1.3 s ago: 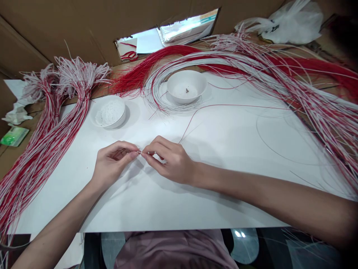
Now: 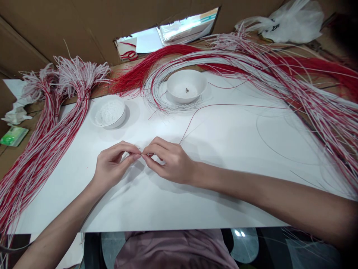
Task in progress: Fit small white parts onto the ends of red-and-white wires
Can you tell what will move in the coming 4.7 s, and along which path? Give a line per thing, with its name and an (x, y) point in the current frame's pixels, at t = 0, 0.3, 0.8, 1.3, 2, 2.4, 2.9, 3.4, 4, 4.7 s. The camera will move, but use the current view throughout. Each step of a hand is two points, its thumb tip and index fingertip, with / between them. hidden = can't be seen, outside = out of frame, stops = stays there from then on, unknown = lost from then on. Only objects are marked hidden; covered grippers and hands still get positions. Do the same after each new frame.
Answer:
small white connector: (141, 155) (140, 152) hidden hidden (141, 147) (140, 149) stops
left hand: (139, 156)/(140, 153) (139, 154)/(139, 150) (140, 153)/(139, 152) (133, 146)/(132, 149) (137, 149)/(141, 146) (136, 149)/(138, 148) (138, 150)/(137, 147) (138, 151)/(136, 149) stops
right hand: (147, 155)/(144, 157) (146, 153)/(143, 155) (146, 153)/(140, 152) (157, 149)/(151, 150) (147, 147)/(144, 151) (147, 147)/(143, 148) (149, 148)/(145, 150) (146, 150)/(142, 153) stops

